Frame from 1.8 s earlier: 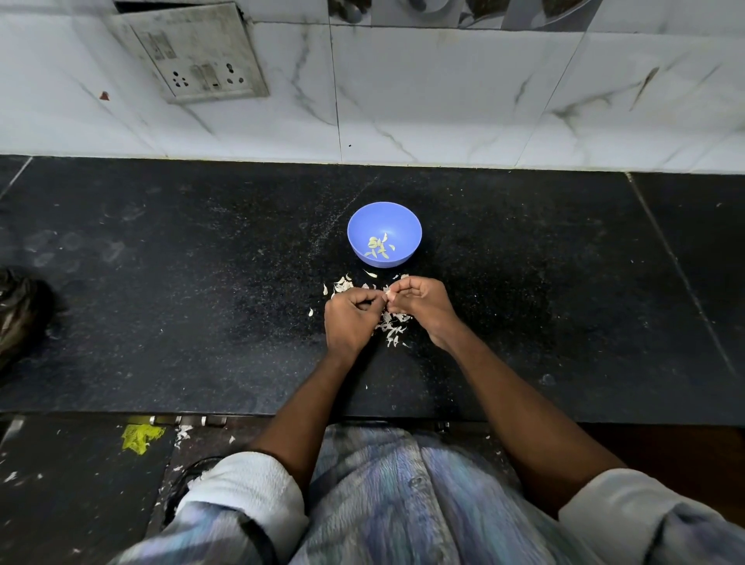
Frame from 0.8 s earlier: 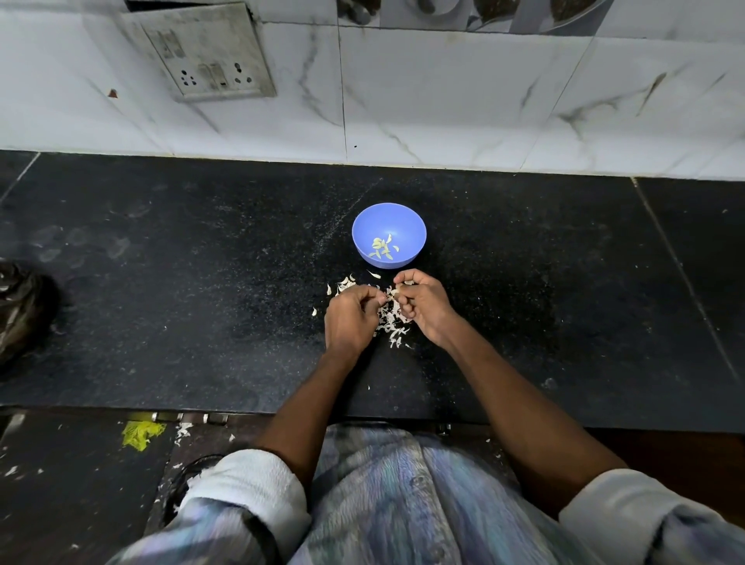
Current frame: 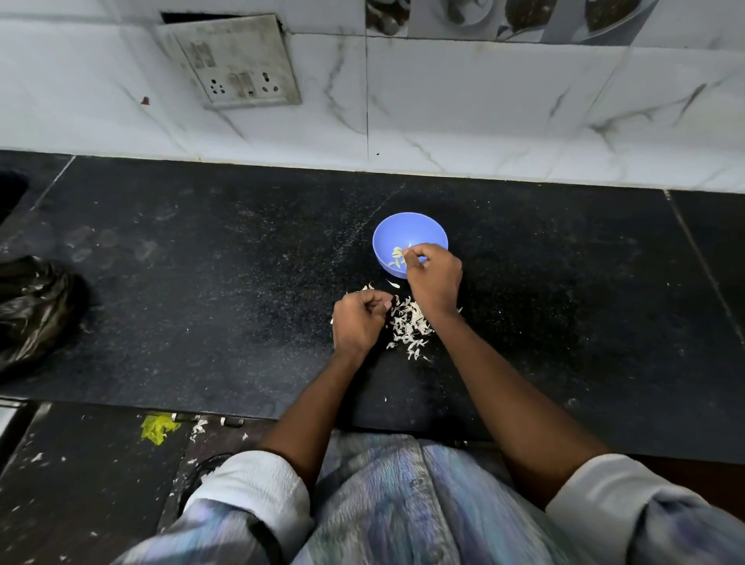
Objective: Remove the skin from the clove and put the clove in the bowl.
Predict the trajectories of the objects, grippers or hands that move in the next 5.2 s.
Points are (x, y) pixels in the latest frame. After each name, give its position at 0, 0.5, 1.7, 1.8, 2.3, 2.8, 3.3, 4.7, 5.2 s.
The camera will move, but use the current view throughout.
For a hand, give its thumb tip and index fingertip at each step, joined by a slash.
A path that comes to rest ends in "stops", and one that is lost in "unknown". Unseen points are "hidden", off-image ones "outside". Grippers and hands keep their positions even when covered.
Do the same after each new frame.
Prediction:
small garlic clove: hidden hidden (354, 303) (355, 305) (367, 297) (366, 300) (404, 308) (396, 301) (403, 299)
left hand: (384, 305)/(390, 302) (327, 310)/(339, 291) (332, 320)/(341, 312) (333, 320)/(344, 311) (346, 308)/(355, 298) (348, 308)/(358, 285) (398, 308)/(399, 308) (389, 310)/(397, 307) (398, 301)/(401, 300)
right hand: (408, 256)/(405, 259) (378, 300)/(369, 291) (366, 310)/(353, 303) (368, 308)/(356, 301) (381, 304)/(371, 299) (366, 305)/(367, 303) (406, 312)/(403, 307) (402, 304)/(400, 299) (410, 304)/(407, 301)

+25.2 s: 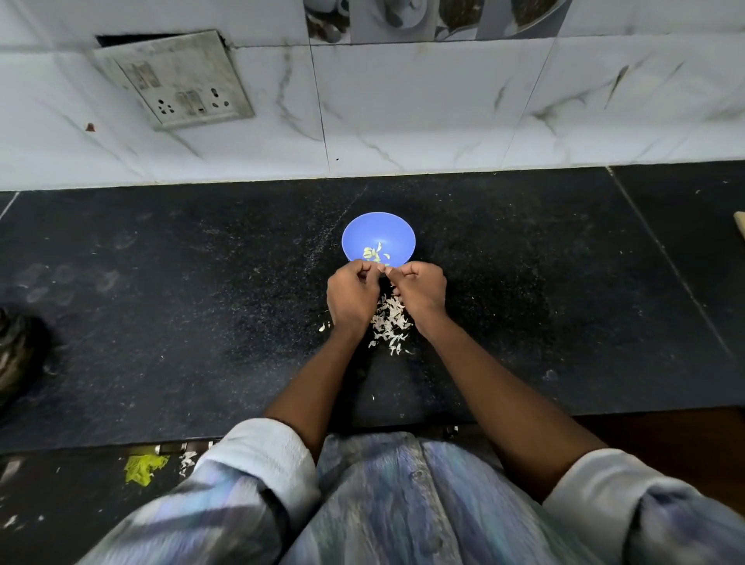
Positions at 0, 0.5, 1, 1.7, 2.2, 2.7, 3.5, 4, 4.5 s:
small garlic clove: hidden hidden hidden (362, 293) (364, 294) (367, 296) (380, 297) (382, 293) (381, 287)
left hand: (376, 266)/(377, 273) (320, 285)/(328, 272) (321, 301)/(334, 291) (343, 300)/(355, 289) (355, 292)/(361, 288) (361, 296)/(366, 294) (376, 298)/(378, 296) (376, 297)/(380, 290) (376, 289)/(377, 286)
right hand: (385, 267)/(393, 283) (375, 281)/(377, 286) (367, 292)/(361, 290) (365, 297)/(365, 288) (365, 299)/(363, 298) (371, 306)/(366, 303) (385, 298)/(382, 298) (392, 297)/(385, 299) (392, 294)/(383, 296)

